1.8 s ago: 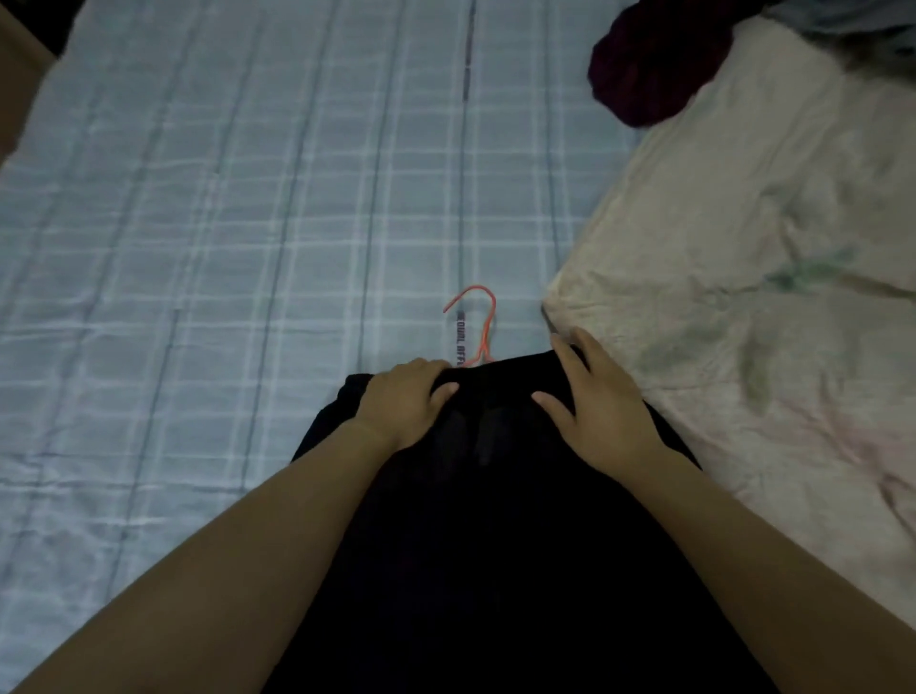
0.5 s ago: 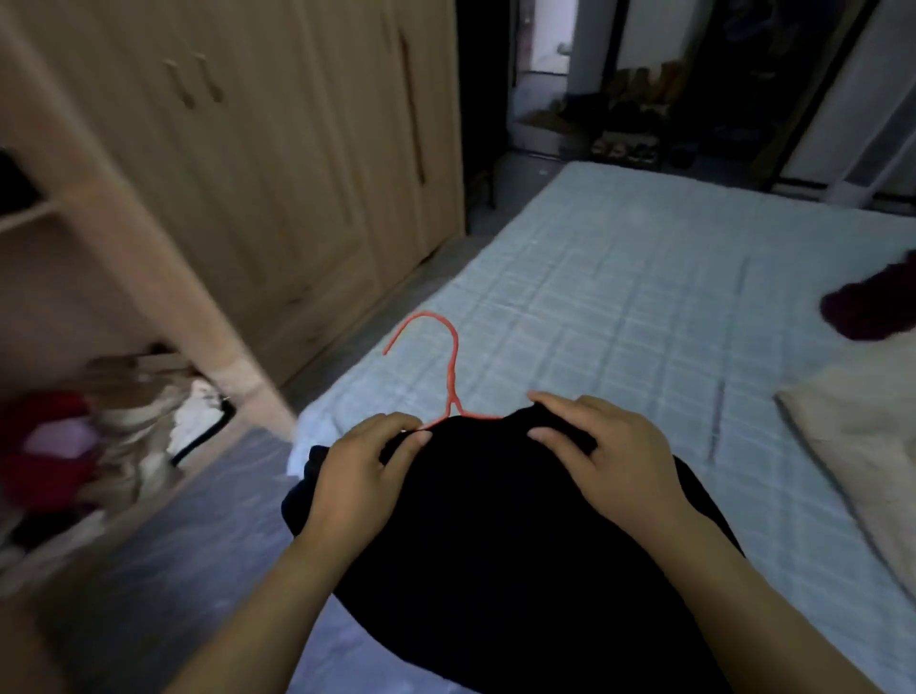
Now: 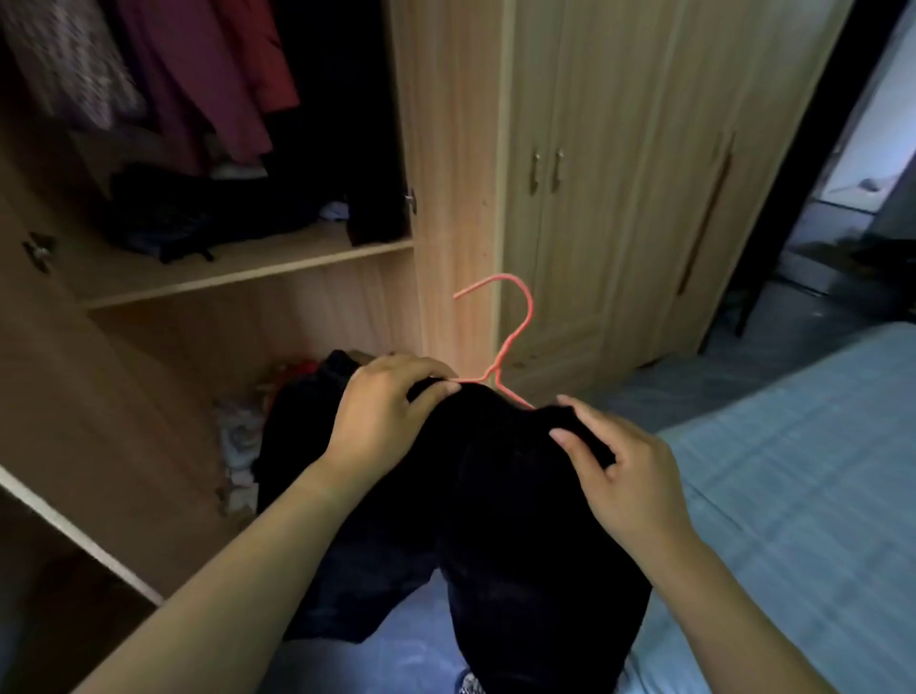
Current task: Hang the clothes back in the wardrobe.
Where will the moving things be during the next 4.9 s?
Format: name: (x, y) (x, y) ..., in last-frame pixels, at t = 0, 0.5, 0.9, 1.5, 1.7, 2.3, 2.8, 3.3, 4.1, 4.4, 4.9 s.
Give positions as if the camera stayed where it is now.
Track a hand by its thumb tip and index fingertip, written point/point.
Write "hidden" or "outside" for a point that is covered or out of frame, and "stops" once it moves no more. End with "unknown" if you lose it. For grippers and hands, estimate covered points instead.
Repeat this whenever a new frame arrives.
black trousers on an orange hanger: (472, 508) (372, 248) (352, 123) (352, 23) (350, 5) outside outside outside outside outside outside
red garment with black marks: (258, 57) (258, 57) (258, 57) (258, 57) (258, 57) outside outside outside outside outside outside
left hand: (456, 382)/(453, 380) (334, 128)/(337, 125) outside/(310, 5) outside outside outside outside outside outside outside outside
right hand: (560, 429)/(560, 399) (404, 149)/(406, 117) (365, 14)/outside outside outside outside outside outside outside outside outside

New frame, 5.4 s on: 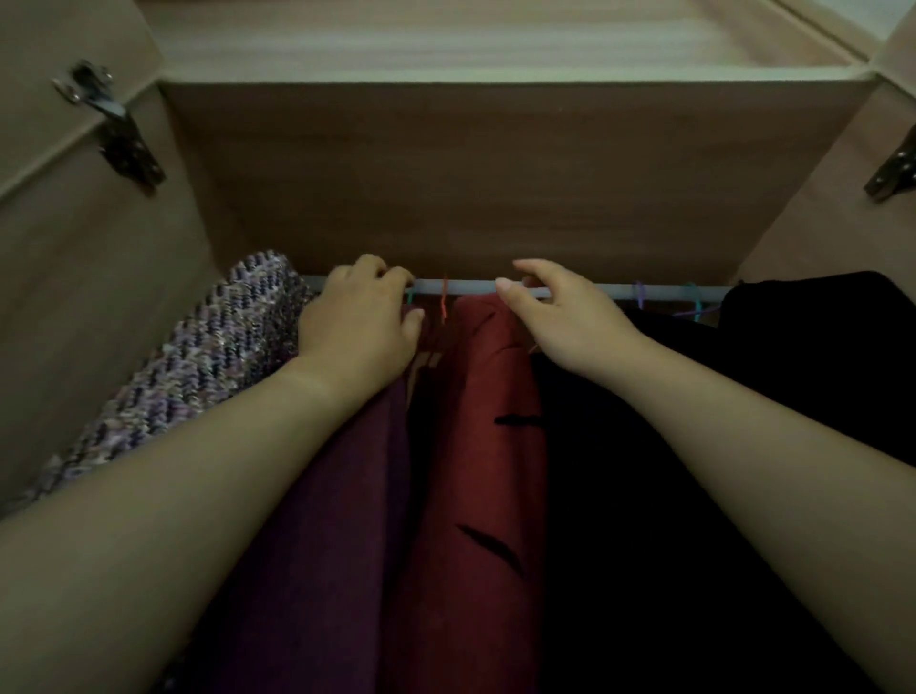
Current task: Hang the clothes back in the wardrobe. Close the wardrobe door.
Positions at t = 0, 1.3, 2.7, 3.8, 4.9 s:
red garment with black marks: (479, 494) (515, 478) hidden hidden hidden
purple coat: (322, 544) (284, 486) hidden hidden hidden
left hand: (423, 303)/(408, 271) (319, 329)/(319, 301) unknown
right hand: (495, 276)/(508, 255) (463, 305)/(474, 307) unknown

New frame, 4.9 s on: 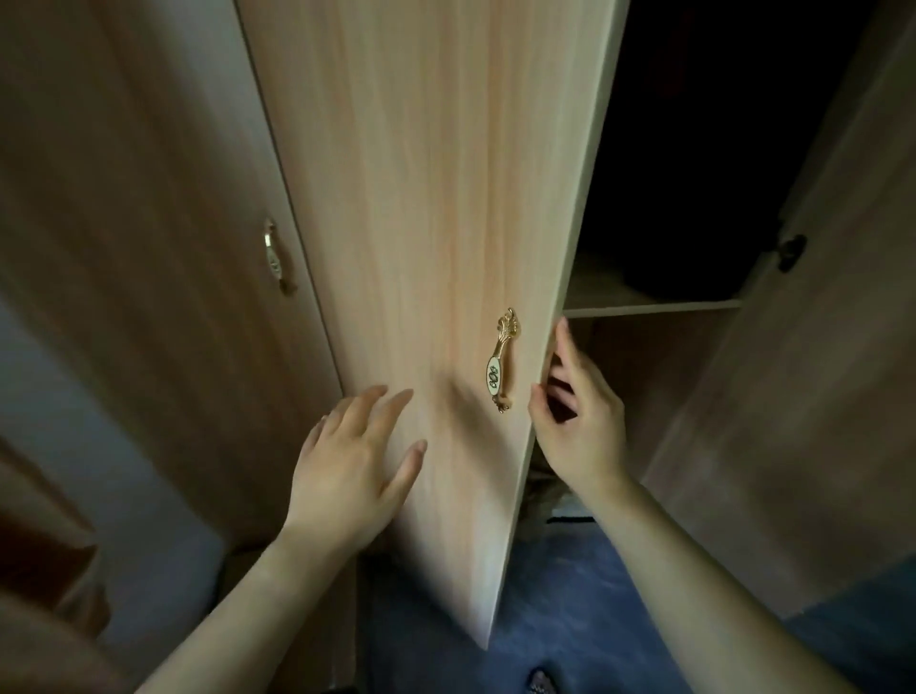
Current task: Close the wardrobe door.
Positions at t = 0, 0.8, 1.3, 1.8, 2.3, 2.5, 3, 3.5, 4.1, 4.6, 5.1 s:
left-hinged wooden wardrobe door: (429, 272) (435, 205) (428, 201) (538, 382) (538, 382) (538, 382) (538, 382) (538, 382) (538, 382) (464, 194) (491, 187)
right-hinged wooden wardrobe door: (816, 372) (816, 372) (816, 372) (816, 372) (816, 372) outside (888, 304) (750, 235) (704, 204) (683, 199) (689, 195)
left hand: (423, 440)/(408, 390) (510, 252)/(514, 212) (502, 242)/(507, 205) (561, 314)/(562, 281) (775, 410)/(773, 383) (895, 447)/(866, 415) outside/(875, 407) (756, 384)/(706, 349) (610, 280)/(591, 256) (574, 251)/(554, 204) (590, 258)/(574, 209)
right hand: (532, 386)/(571, 316) (574, 262)/(590, 218) (565, 248)/(586, 206) (652, 351)/(680, 335) outside outside outside (770, 333)/(809, 257) (649, 255)/(672, 204) (621, 227)/(636, 189) (636, 236)/(657, 195)

